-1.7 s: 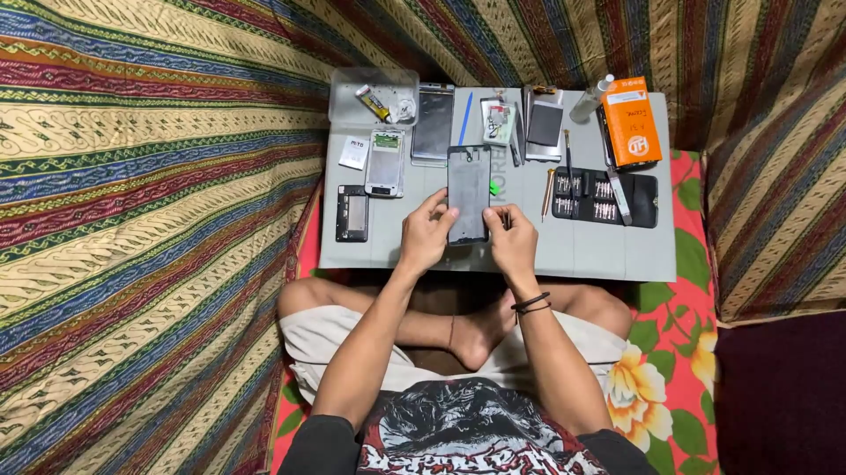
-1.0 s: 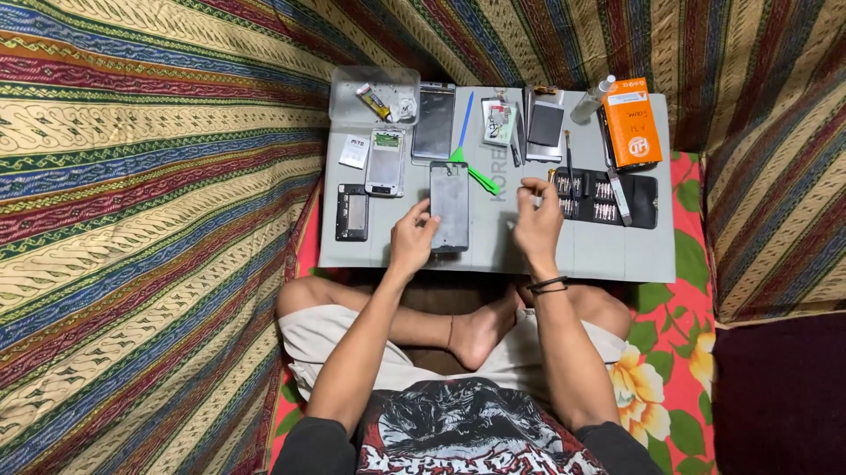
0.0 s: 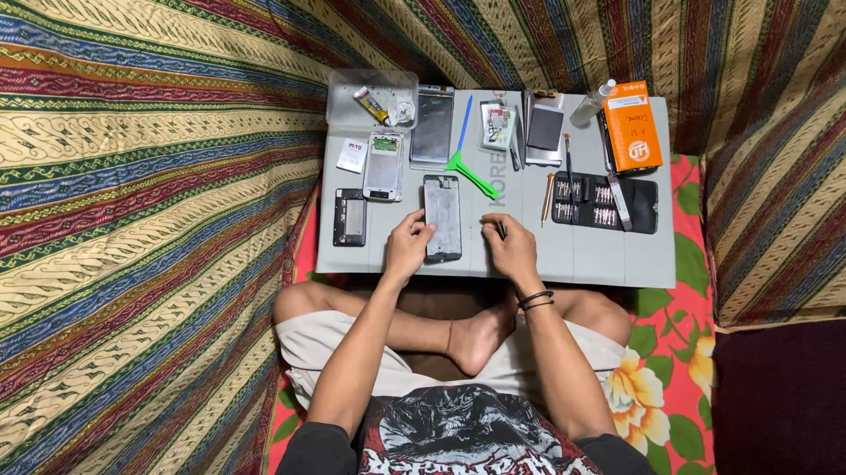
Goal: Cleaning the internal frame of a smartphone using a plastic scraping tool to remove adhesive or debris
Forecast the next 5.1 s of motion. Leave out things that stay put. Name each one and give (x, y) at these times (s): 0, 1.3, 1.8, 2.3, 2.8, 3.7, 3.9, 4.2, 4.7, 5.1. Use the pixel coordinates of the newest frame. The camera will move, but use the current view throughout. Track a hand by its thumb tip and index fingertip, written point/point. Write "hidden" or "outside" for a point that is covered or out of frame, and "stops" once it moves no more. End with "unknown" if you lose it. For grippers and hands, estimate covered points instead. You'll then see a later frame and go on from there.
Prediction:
gray smartphone frame: (442, 218) (450, 225) (452, 231) stops
thin metal scraping tool: (498, 226) (488, 213) (495, 205) stops
left hand: (432, 229)/(427, 213) (437, 234)/(435, 218) (437, 239)/(438, 223) stops
right hand: (490, 226)/(489, 216) (472, 214)/(475, 215) (478, 204)/(478, 207) (484, 197)/(479, 216) (484, 200)/(480, 216) (480, 207)/(482, 217) stops

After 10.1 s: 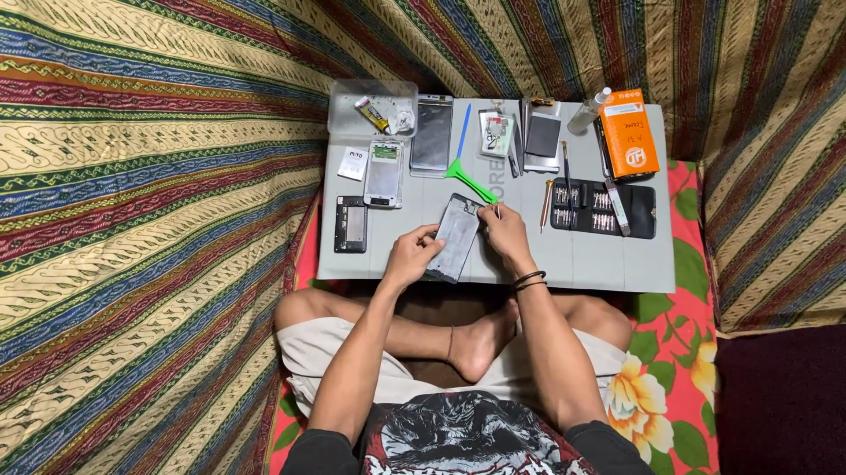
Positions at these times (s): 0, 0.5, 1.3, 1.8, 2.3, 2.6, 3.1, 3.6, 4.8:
right hand: (479, 206)/(481, 218) (482, 213)/(480, 220) (484, 215)/(481, 216) (484, 217)/(480, 221) (482, 218)/(480, 223) (484, 223)/(481, 225) (486, 226)/(481, 226) (479, 221)/(483, 227) (477, 215)/(482, 225)

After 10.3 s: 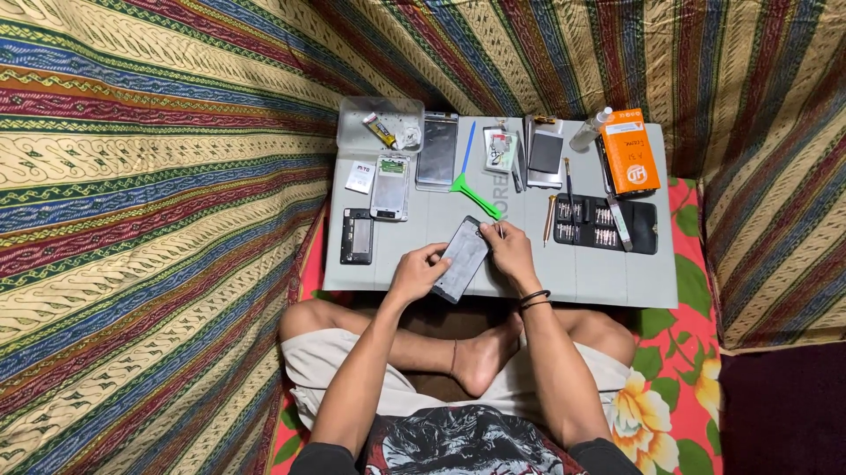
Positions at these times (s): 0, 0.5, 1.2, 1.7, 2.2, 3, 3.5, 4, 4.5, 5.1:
gray smartphone frame: (461, 260) (459, 257) (457, 257) (456, 256) (445, 244) (444, 246) (443, 246) (456, 258) stops
left hand: (447, 265)/(447, 251) (444, 263)/(445, 250) (443, 254)/(443, 247) (441, 250)/(441, 245) (426, 242)/(427, 236) (428, 244)/(428, 239) (427, 244)/(427, 238) (443, 254)/(441, 246) stops
right hand: (483, 227)/(486, 238) (489, 235)/(481, 235) (485, 232)/(485, 238) (489, 229)/(486, 232) (495, 225)/(492, 230) (491, 227)/(491, 217) (493, 234)/(491, 221) (489, 235)/(488, 231) stops

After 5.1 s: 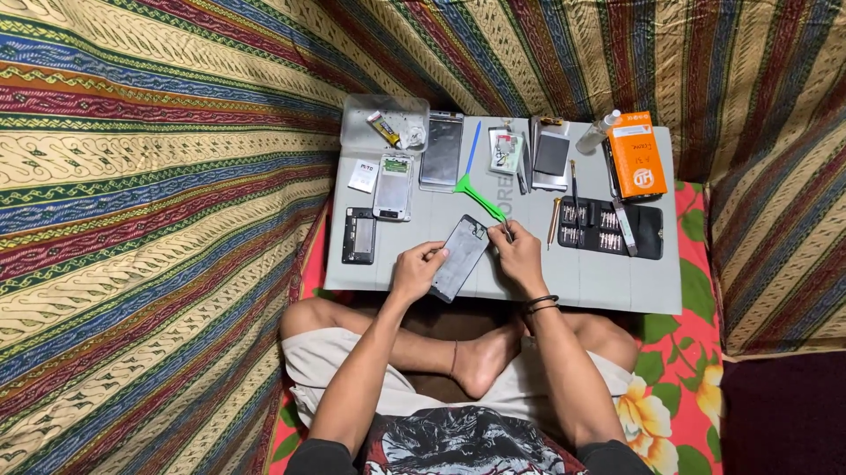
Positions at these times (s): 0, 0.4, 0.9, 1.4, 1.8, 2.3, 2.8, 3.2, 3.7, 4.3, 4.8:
gray smartphone frame: (459, 257) (460, 255) (460, 255) (460, 255) (459, 254) (460, 256) (462, 256) (462, 257) (445, 233) stops
thin metal scraping tool: (508, 232) (509, 232) (509, 231) (509, 228) (509, 227) (509, 228) (511, 228) (510, 230) (501, 220) (477, 212) (482, 225)
left hand: (444, 254)/(446, 247) (443, 253)/(444, 246) (443, 252)/(444, 246) (445, 252)/(445, 245) (445, 253)/(446, 246) (446, 254)/(446, 246) (448, 254)/(447, 246) (446, 254)/(446, 246) (436, 239)/(431, 233) (462, 250)/(449, 223) (456, 247)/(456, 229)
right hand: (490, 232)/(492, 235) (492, 234)/(491, 234) (491, 234)/(490, 231) (490, 233)/(490, 230) (488, 232)/(489, 231) (490, 234)/(491, 232) (494, 234)/(492, 233) (495, 234)/(494, 231) (502, 229)/(496, 215) (477, 221)/(475, 210) (483, 228)/(482, 220)

